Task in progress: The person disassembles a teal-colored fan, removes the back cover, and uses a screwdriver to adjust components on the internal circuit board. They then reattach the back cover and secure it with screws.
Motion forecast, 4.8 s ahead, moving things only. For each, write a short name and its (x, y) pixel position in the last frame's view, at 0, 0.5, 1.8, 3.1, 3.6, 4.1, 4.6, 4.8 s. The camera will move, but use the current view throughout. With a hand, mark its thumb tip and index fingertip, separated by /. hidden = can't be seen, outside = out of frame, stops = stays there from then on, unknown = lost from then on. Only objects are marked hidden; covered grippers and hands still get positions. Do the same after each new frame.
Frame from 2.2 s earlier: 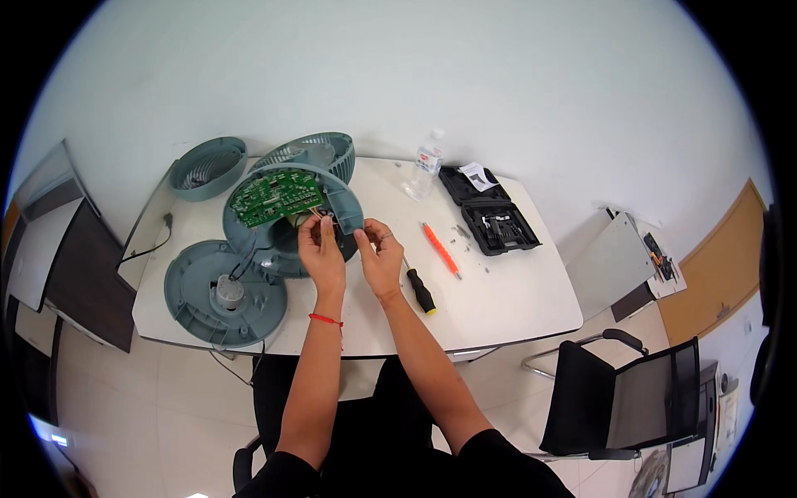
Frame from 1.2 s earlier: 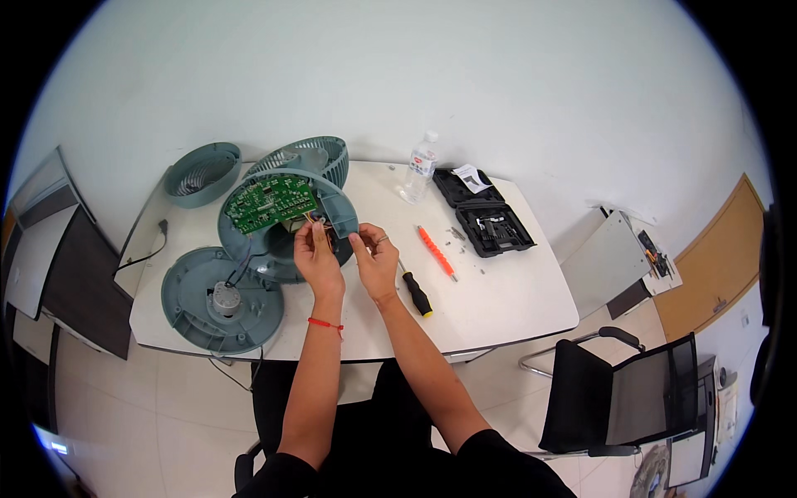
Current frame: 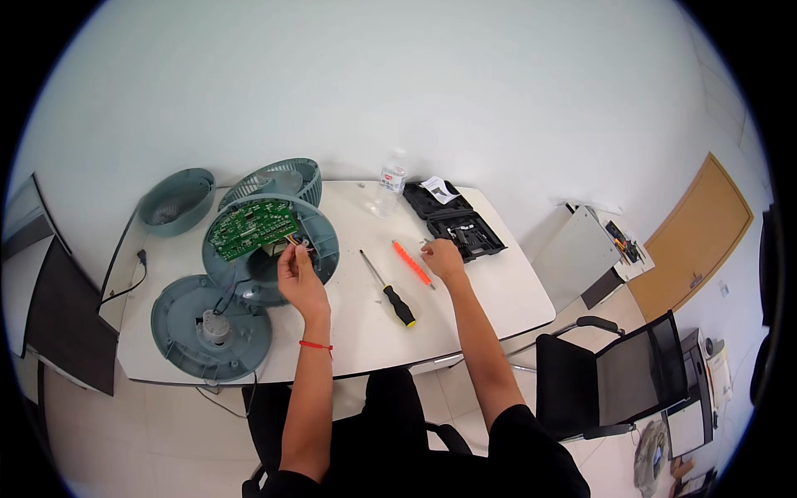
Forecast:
black and yellow screwdriver: (389, 291) (389, 291) (401, 287) (405, 379) (404, 381) (398, 372) (403, 346) (399, 330)
small metal screw: hidden hidden (346, 320) (292, 362) (288, 353) (293, 327) (345, 274) (347, 257)
left hand: (298, 249)/(295, 243) (343, 292)/(339, 279) (337, 317)/(345, 320) (283, 362)/(298, 352) (280, 355)/(292, 345) (285, 332)/(298, 321) (301, 278)/(298, 266) (304, 256)/(296, 250)
right hand: (426, 255)/(423, 249) (403, 280)/(398, 275) (410, 300)/(416, 293) (435, 391)/(430, 370) (431, 397)/(436, 376) (421, 390)/(428, 372) (423, 372)/(421, 361) (419, 358)/(418, 349)

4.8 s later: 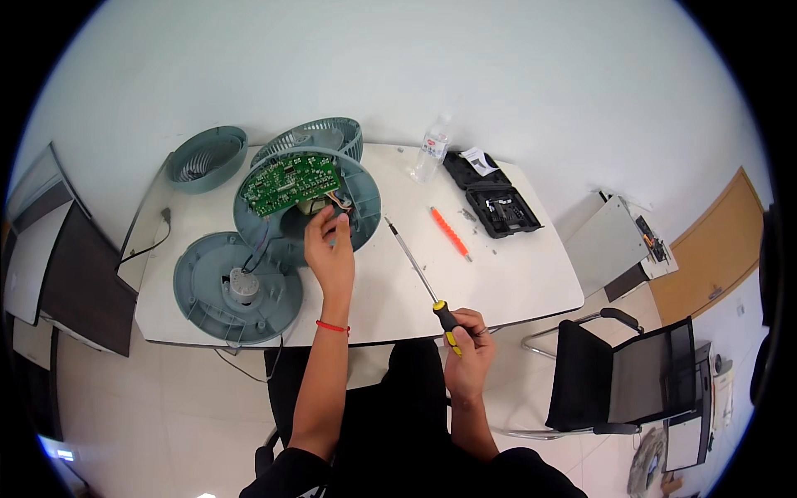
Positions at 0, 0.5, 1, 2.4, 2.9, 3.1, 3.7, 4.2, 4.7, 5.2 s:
black and yellow screwdriver: (436, 300) (407, 284) (400, 283) (389, 278) stops
small metal screw: (387, 220) (364, 222) (360, 221) hidden hidden hidden hidden hidden hidden hidden
left hand: (342, 217)/(333, 210) (349, 212)/(343, 208) (350, 216)/(346, 210) (348, 215)/(342, 208) (348, 214)/(341, 206) (347, 214)/(343, 207) stops
right hand: (454, 331)/(453, 321) (428, 312)/(430, 306) (418, 311)/(421, 304) (403, 308)/(408, 297) (397, 310)/(403, 298) (396, 310)/(403, 297) (390, 308)/(400, 296) stops

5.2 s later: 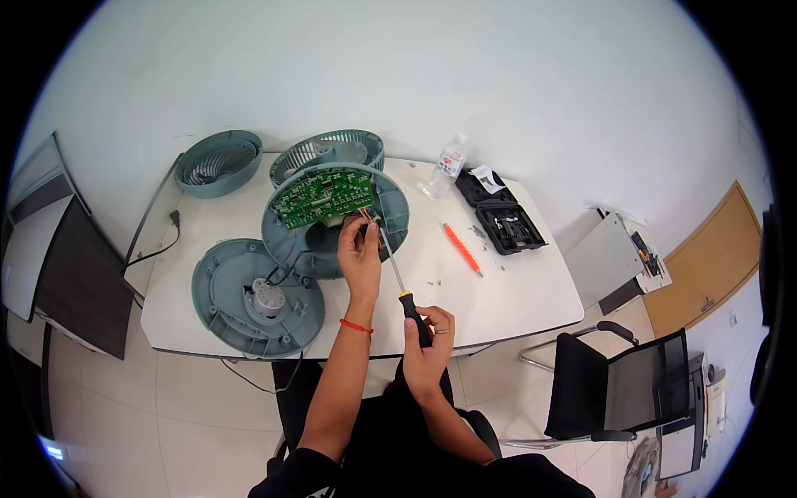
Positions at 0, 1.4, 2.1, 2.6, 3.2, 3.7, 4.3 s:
black and yellow screwdriver: (405, 294) (409, 284) (412, 285) (407, 286) (412, 283) stops
right hand: (408, 322)/(417, 311) (419, 337)/(434, 319) (426, 330)/(440, 314) (422, 333)/(442, 307) (423, 330)/(434, 311) (416, 333)/(440, 315) (431, 326)/(455, 303)

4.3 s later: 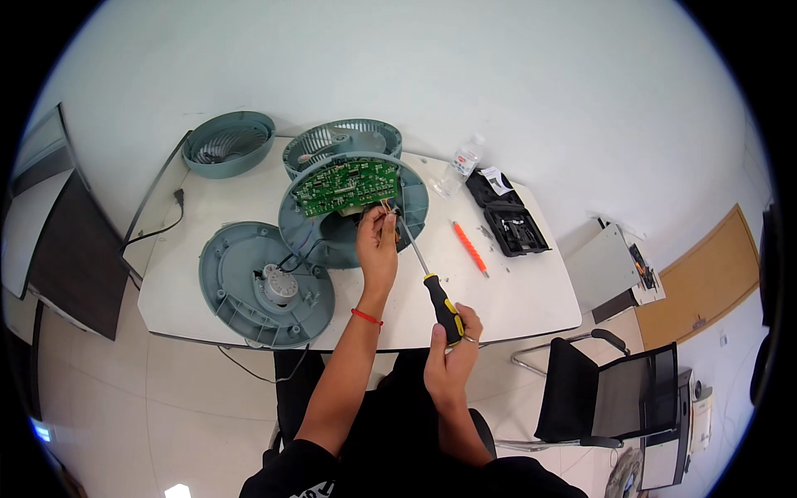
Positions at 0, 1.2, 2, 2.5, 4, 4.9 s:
right hand: (442, 323)/(466, 301) (428, 316)/(440, 301) (421, 311)/(432, 289) (452, 292)/(422, 293) (436, 288)/(415, 290) (435, 291)/(437, 283)

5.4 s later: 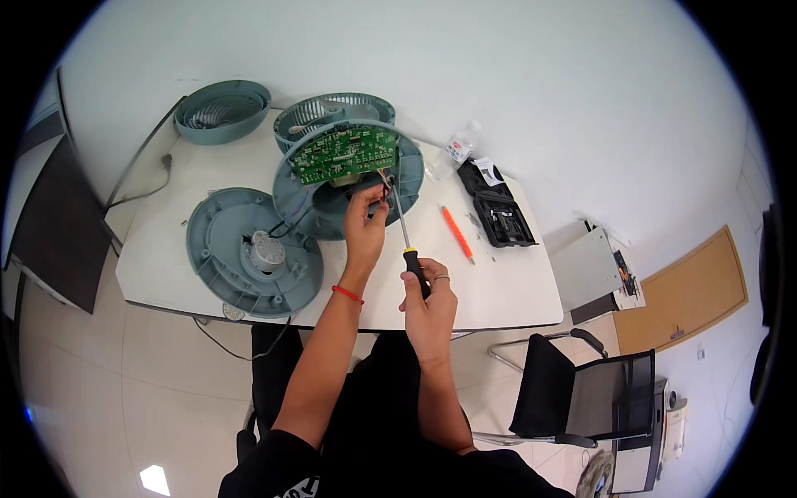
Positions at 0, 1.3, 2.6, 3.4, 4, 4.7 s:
black and yellow screwdriver: (410, 249) (414, 244) (426, 243) (425, 246) (421, 246) (429, 249)
teal fan body with circuit board: (347, 179) (349, 179) (355, 180) (363, 180) (364, 180) (352, 174)
left hand: (381, 204)/(381, 187) (387, 186)/(386, 185) (389, 190)/(389, 183) (393, 202)/(393, 187) (394, 203)/(391, 184) (386, 209)/(384, 176)
right hand: (409, 273)/(418, 264) (415, 283)/(429, 266) (435, 280)/(460, 266) (451, 276)/(437, 277) (447, 278)/(429, 280) (445, 284)/(422, 270)

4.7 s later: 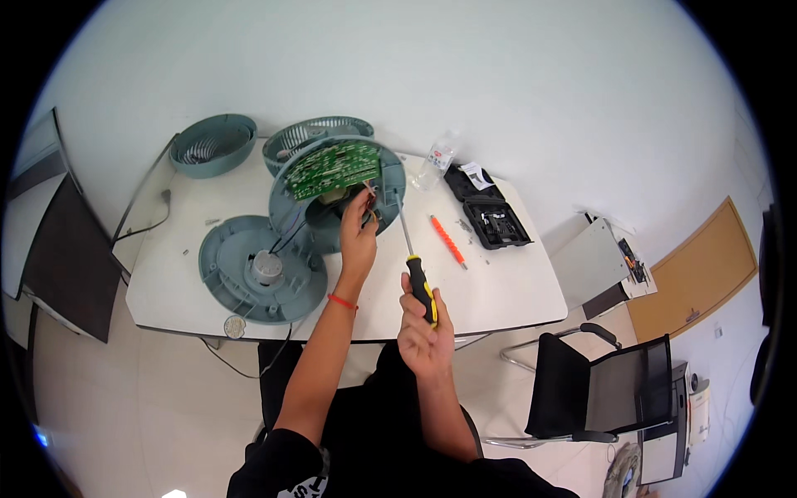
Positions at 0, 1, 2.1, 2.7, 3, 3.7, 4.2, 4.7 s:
black and yellow screwdriver: (412, 258) (362, 306) (431, 264) (433, 198) (424, 171) (390, 167) (375, 171) (362, 235)
teal fan body with circuit board: (337, 193) (355, 190) (355, 190) (355, 190) (355, 190) (349, 191) (341, 189) (329, 218)
round teal base cover: (263, 269) (261, 266) (346, 257) (352, 234) (351, 217) (341, 204) (329, 200) (315, 231)
left hand: (373, 224)/(368, 192) (212, 251)/(211, 240) (284, 254)/(245, 222) (304, 258)/(275, 240) (312, 250)/(282, 236) (308, 244)/(278, 239) (285, 233)/(260, 227) (254, 252)/(238, 237)
right hand: (432, 291)/(406, 279) (342, 326)/(348, 335) (405, 283)/(405, 273) (418, 223)/(418, 211) (401, 210)/(412, 184) (385, 187)/(395, 157) (366, 191)/(390, 169) (359, 230)/(394, 222)

